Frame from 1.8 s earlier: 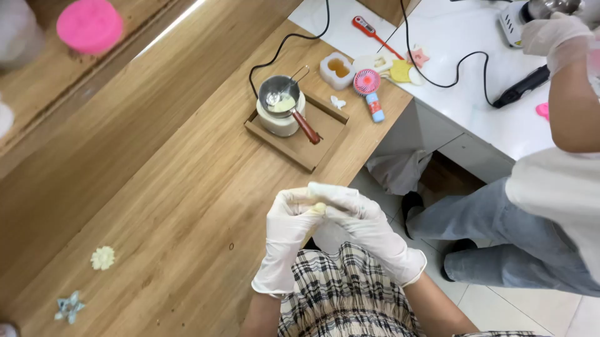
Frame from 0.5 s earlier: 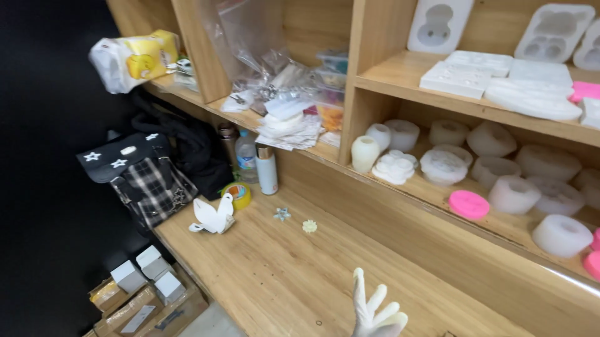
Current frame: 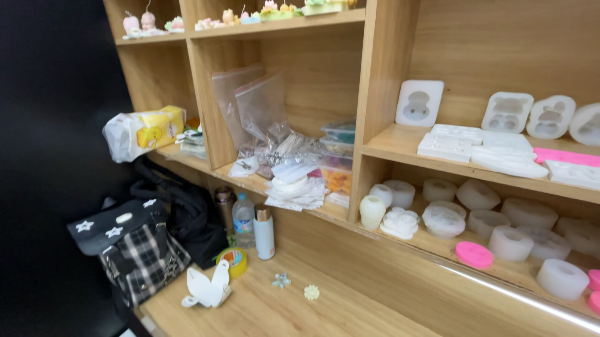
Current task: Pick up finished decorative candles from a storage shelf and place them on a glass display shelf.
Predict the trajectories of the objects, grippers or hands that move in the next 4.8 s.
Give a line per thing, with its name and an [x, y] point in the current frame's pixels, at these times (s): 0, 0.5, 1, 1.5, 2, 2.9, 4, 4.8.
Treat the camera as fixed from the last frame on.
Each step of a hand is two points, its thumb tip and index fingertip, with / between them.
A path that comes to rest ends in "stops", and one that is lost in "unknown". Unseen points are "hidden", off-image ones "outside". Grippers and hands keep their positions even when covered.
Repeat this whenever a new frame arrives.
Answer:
succulent cluster candle: [326, 7] [326, 7] [326, 7] [326, 7] [551, 61] [422, 66] [127, 299] outside

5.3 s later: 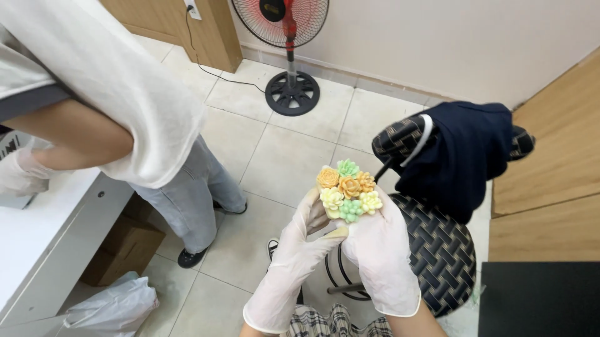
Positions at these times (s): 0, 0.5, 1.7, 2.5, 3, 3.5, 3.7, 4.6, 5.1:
succulent cluster candle: [348, 191] [284, 92] outside outside outside outside outside outside outside
left hand: [347, 231]/[319, 183] [280, 117]/[257, 86] [163, 1]/outside outside outside outside outside outside outside
right hand: [347, 207]/[352, 177] [281, 101]/[282, 82] outside outside outside outside outside outside outside

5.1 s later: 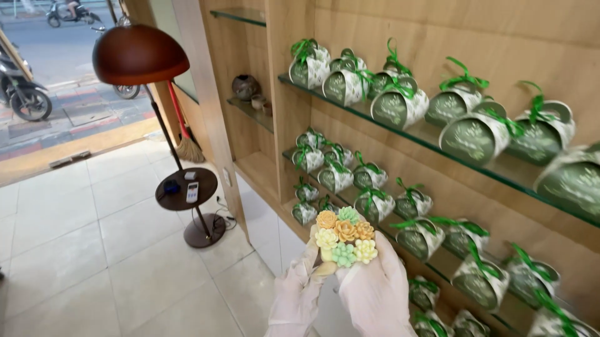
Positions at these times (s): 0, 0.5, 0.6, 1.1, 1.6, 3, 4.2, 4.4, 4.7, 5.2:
succulent cluster candle: [345, 238] [335, 142] [335, 120] [354, 18] outside outside hidden hidden hidden hidden
left hand: [325, 273]/[318, 243] [318, 169]/[314, 142] [320, 151]/[317, 120] [341, 46]/[346, 18] outside outside outside outside outside outside
right hand: [376, 244]/[357, 223] [360, 138]/[338, 118] [357, 120]/[337, 99] [365, 8]/outside outside outside outside/[415, 303] outside outside outside

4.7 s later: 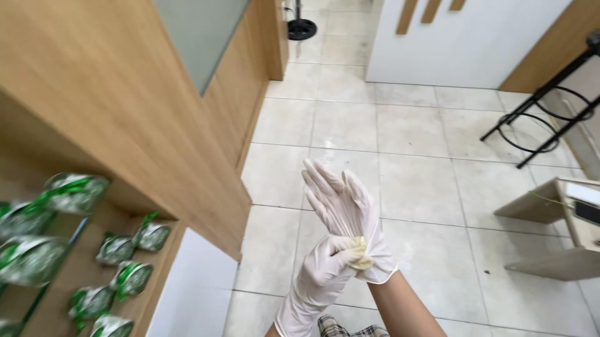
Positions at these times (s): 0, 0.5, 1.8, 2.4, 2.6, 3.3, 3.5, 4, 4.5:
left hand: [370, 265]/[366, 253] [318, 166]/[334, 166] outside outside outside outside outside outside outside
right hand: [347, 179]/[312, 167] [429, 151]/[410, 146] outside outside outside outside outside outside outside

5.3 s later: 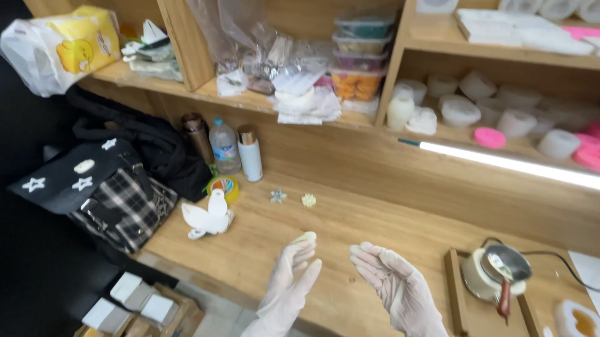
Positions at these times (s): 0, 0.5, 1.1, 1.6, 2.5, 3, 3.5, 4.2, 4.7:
green square frame candle with pink flowers: hidden outside outside outside outside [346, 64] [212, 181] outside outside
left hand: [313, 264]/[311, 241] [329, 143]/[311, 93] outside outside outside [359, 92]/outside [230, 202]/[151, 161] outside unknown
right hand: [389, 255]/[368, 250] [416, 159]/[388, 149] [509, 21]/[472, 19] outside [492, 7]/outside [377, 63]/[350, 48] [230, 161]/[204, 164] outside unknown

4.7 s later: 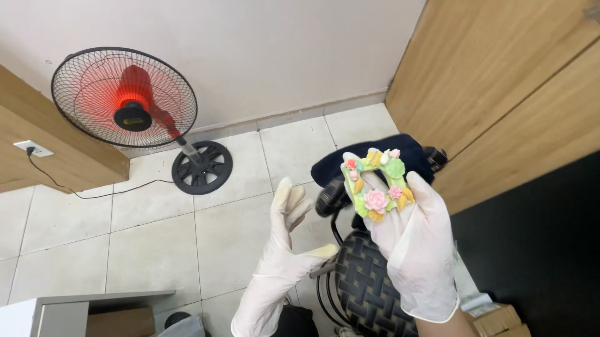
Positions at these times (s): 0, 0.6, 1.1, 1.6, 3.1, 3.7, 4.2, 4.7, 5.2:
green square frame candle with pink flowers: [377, 183] [228, 106] [127, 76] [18, 102] outside outside outside outside outside
left hand: [339, 255]/[289, 182] [220, 134]/[187, 91] [133, 87]/[81, 66] [30, 103]/outside outside outside outside outside outside
right hand: [414, 174]/[374, 154] [239, 86]/[220, 84] [118, 43]/[97, 47] outside outside outside outside outside outside

